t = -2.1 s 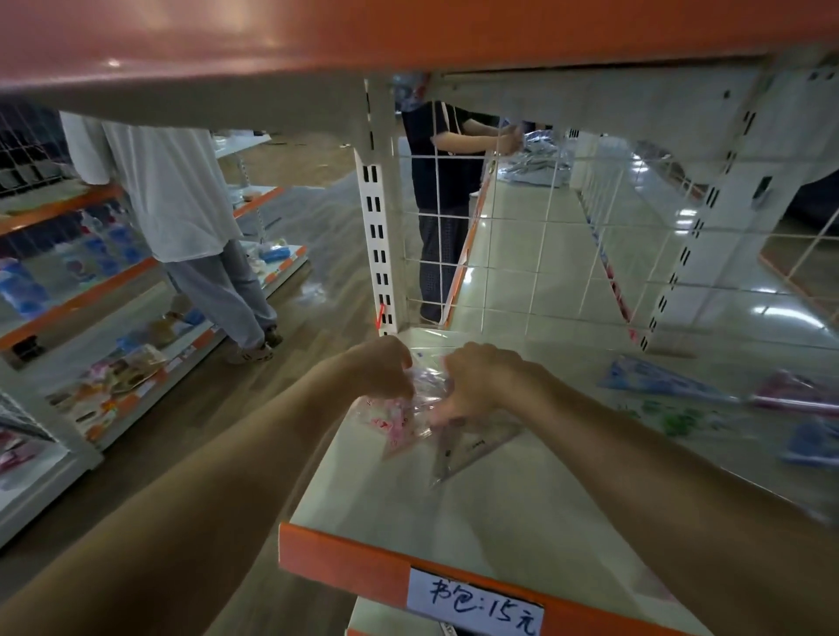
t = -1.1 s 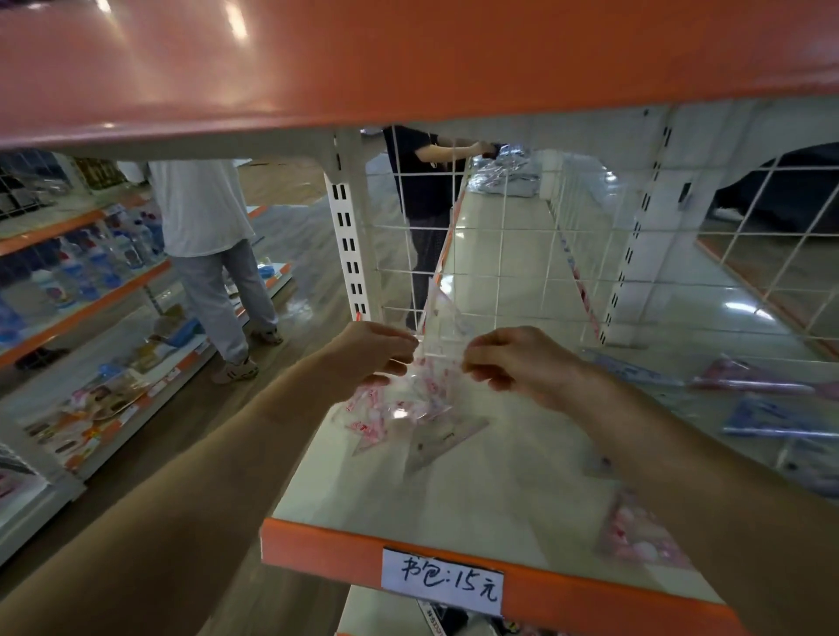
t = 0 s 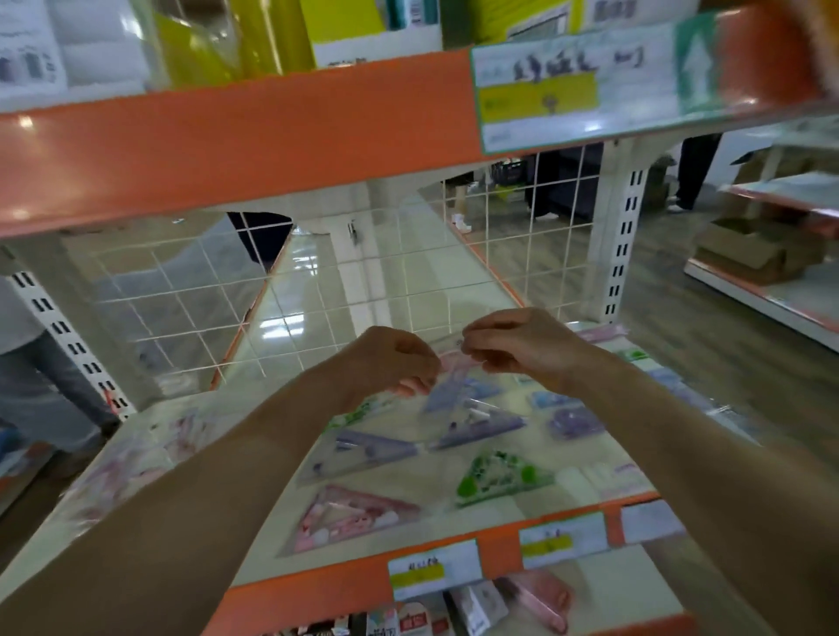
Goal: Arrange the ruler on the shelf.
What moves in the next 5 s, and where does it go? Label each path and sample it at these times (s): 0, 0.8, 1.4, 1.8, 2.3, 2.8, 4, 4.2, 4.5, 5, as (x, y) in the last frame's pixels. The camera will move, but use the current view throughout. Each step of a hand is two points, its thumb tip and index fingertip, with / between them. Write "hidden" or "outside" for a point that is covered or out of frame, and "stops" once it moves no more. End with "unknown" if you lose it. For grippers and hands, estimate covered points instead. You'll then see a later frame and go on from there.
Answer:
clear set square in plastic sleeve: (452, 357) (530, 342) (503, 341) (475, 365) (477, 391) (478, 416) (470, 424) stops
left hand: (437, 369)/(438, 369) (502, 350)/(524, 343) (461, 350)/(479, 349) (449, 396)/(447, 366) (449, 418)/(452, 408) (455, 437)/(444, 433) (130, 484)/(122, 461) (109, 511)/(106, 491) (82, 507)/(76, 499) (111, 486)/(65, 505)
right hand: (466, 339)/(461, 335) (521, 385)/(510, 366) (531, 354)/(517, 323) (508, 355)/(494, 340) (496, 388)/(494, 378) (494, 410)/(496, 400) (203, 468)/(203, 448) (168, 488)/(178, 453) (123, 494)/(146, 454) (120, 507)/(133, 481)

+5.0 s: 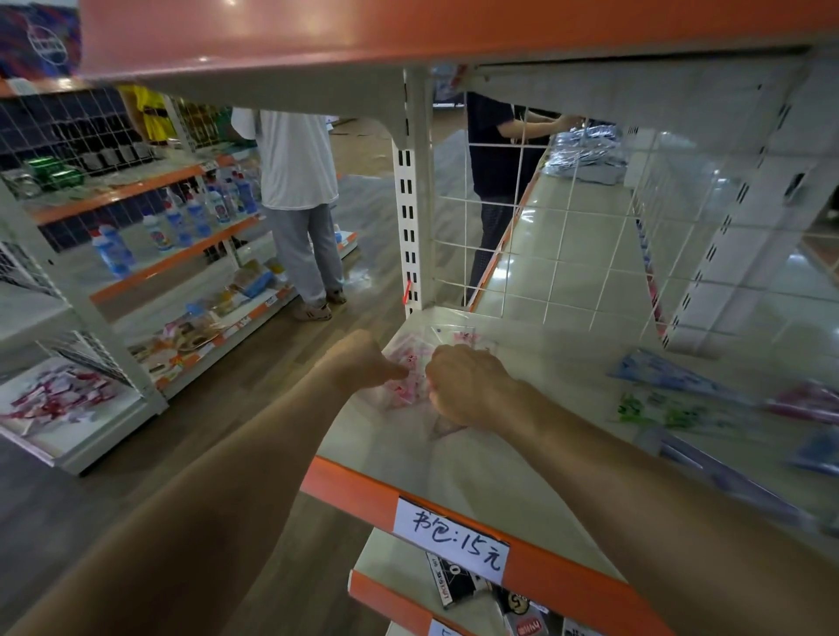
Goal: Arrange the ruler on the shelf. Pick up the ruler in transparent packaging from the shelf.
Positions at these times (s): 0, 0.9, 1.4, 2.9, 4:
pale pink set square in plastic sleeve: (412, 367) (414, 356) (459, 339) outside outside
left hand: (409, 371)/(376, 370) (400, 341)/(385, 347) (422, 312)/(428, 313) (819, 419)/outside (805, 391)/(793, 374)
right hand: (427, 397)/(433, 377) (434, 377)/(431, 374) (499, 331)/(506, 337) outside outside

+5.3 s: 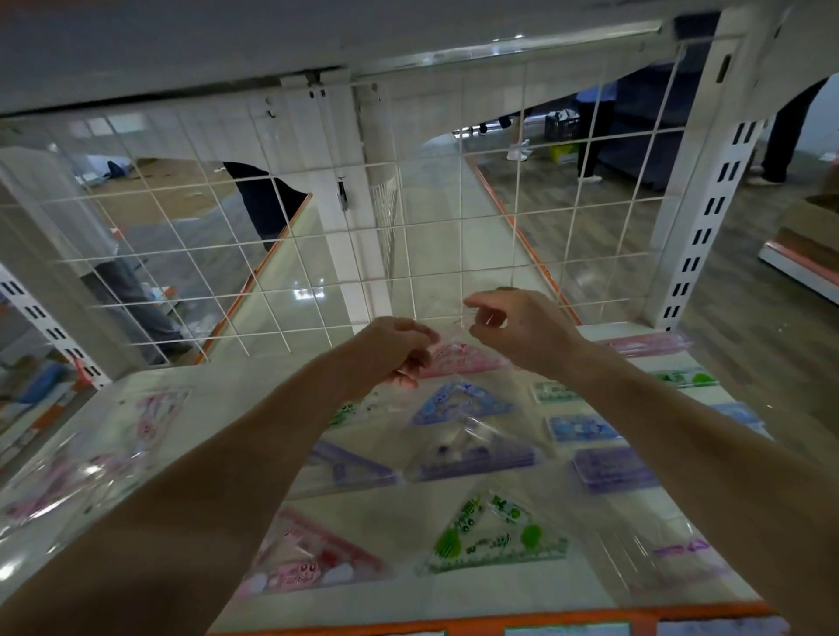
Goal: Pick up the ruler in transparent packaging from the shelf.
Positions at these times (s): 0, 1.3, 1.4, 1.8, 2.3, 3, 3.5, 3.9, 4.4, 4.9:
pink-patterned set square in plastic sleeve: hidden hidden hidden hidden hidden (49, 482) (58, 480) (70, 472) (167, 392) (351, 332)
left hand: (425, 347)/(438, 346) (455, 363)/(420, 357) (426, 355)/(411, 346) (325, 352)/(323, 338) (109, 413)/(108, 404) (35, 503)/(19, 502) (31, 509)/(31, 494) (30, 513)/(39, 490) (142, 414)/(141, 420) (317, 359)/(322, 350)
right hand: (474, 319)/(462, 294) (473, 346)/(483, 337) (468, 335)/(476, 321) (357, 333)/(365, 324) (178, 398)/(199, 383) (74, 485)/(119, 439) (97, 483)/(115, 468) (123, 466)/(119, 459) (208, 392)/(211, 376) (393, 341)/(384, 308)

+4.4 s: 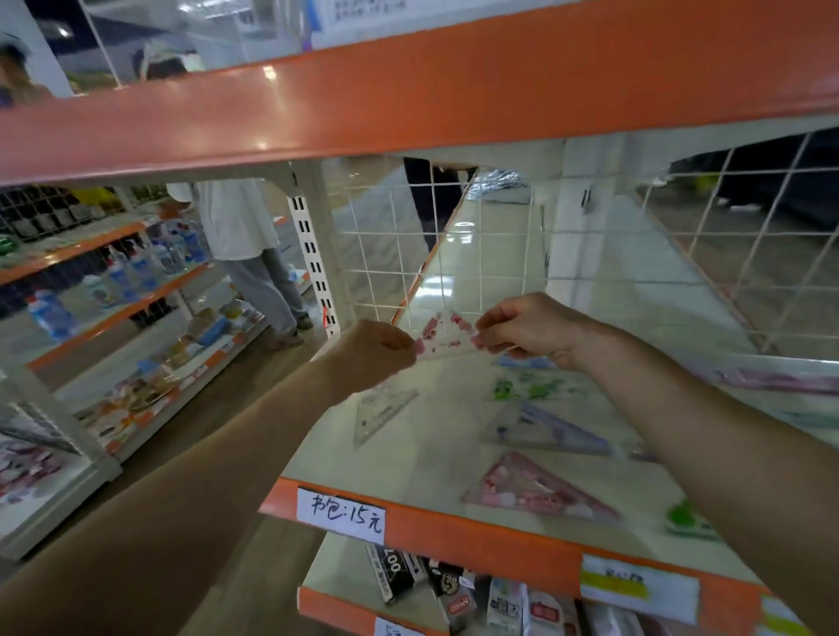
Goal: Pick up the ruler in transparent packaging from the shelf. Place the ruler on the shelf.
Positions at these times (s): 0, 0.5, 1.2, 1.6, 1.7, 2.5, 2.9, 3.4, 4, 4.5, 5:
pink-patterned set square in plastic sleeve: (446, 337) (597, 316) (658, 350) (656, 357) (657, 359) stops
long pink cartoon set square in plastic sleeve: (336, 391) (336, 391) (336, 391) (336, 391) (336, 391) (336, 391) (336, 391) (336, 391) (322, 391) (333, 368) (459, 331)
left hand: (421, 350)/(423, 354) (561, 334)/(564, 327) (626, 347)/(611, 339) (614, 361)/(610, 353) (618, 361)/(612, 356) (594, 343)/(593, 335) (475, 338)/(473, 325) (313, 375)/(310, 360) (326, 401)/(299, 388) (307, 353)/(309, 352) (430, 336)/(428, 339)
right hand: (471, 344)/(475, 331) (636, 330)/(620, 302) (689, 351)/(678, 336) (697, 359)/(683, 346) (696, 361)/(682, 349) (681, 341)/(667, 323) (565, 338)/(556, 326) (402, 362)/(395, 348) (348, 370)/(335, 369) (355, 346)/(339, 349) (492, 322)/(491, 328)

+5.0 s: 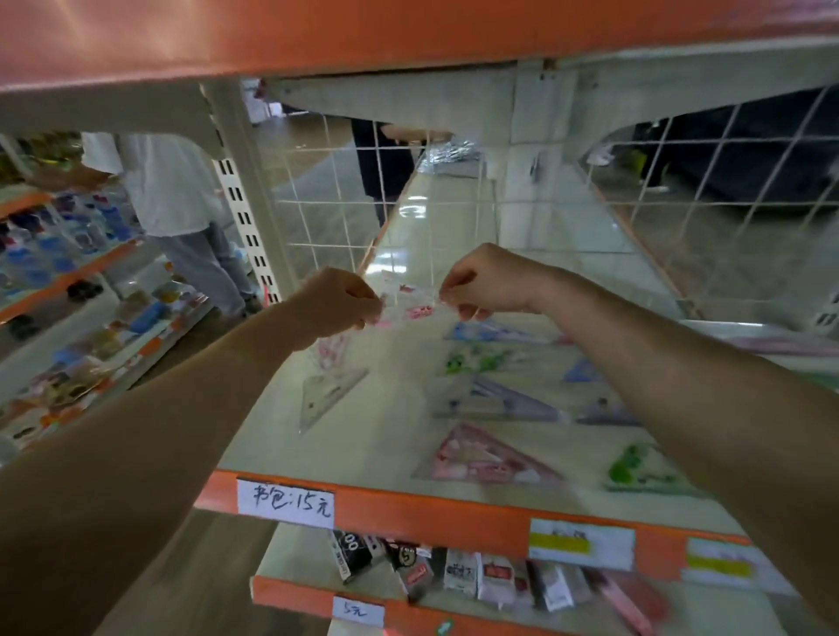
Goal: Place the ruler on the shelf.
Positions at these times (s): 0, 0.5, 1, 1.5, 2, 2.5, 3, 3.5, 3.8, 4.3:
long pink cartoon set square in plastic sleeve: (409, 306) (502, 355) (492, 414) (483, 446) (475, 446) (472, 463) stops
left hand: (378, 312)/(377, 315) (473, 348)/(471, 354) (474, 437)/(460, 385) (466, 465)/(444, 433) (447, 478)/(444, 448) (394, 428)/(378, 398) (307, 419)/(287, 410) (325, 407)/(292, 398) (316, 411)/(295, 412) (325, 401)/(322, 381)
right hand: (442, 295)/(441, 302) (557, 352)/(551, 359) (543, 412)/(540, 426) (533, 449)/(516, 449) (505, 481)/(503, 441) (476, 418)/(481, 398) (377, 396)/(370, 373) (329, 402)/(346, 369) (316, 420)/(342, 380) (310, 401)/(342, 376)

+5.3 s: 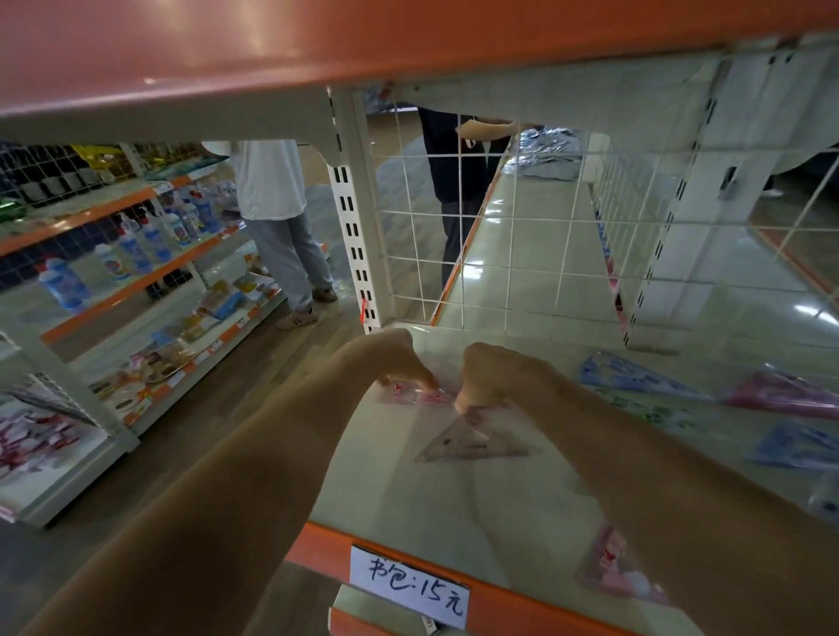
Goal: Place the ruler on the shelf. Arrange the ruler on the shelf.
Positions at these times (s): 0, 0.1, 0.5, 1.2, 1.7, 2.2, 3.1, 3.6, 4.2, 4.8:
transparent lilac set square in plastic sleeve: hidden hidden (417, 344) (435, 345) (423, 332) (449, 320) (712, 383) (648, 440) (649, 470) (640, 472)
left hand: (439, 387)/(412, 375) (434, 388)/(412, 383) (396, 347)/(398, 352) (408, 326)/(405, 330) (411, 285)/(407, 302) (422, 299)/(426, 306) (651, 385)/(659, 365) (597, 456)/(579, 422) (593, 463)/(577, 433) (602, 484)/(582, 449)
right hand: (464, 413)/(474, 395) (462, 416)/(475, 400) (459, 415)/(466, 402) (455, 409)/(461, 390) (455, 406)/(458, 389) (491, 351)/(491, 340) (788, 396)/(761, 376) (720, 466)/(682, 453) (735, 487)/(769, 496) (699, 490)/(698, 482)

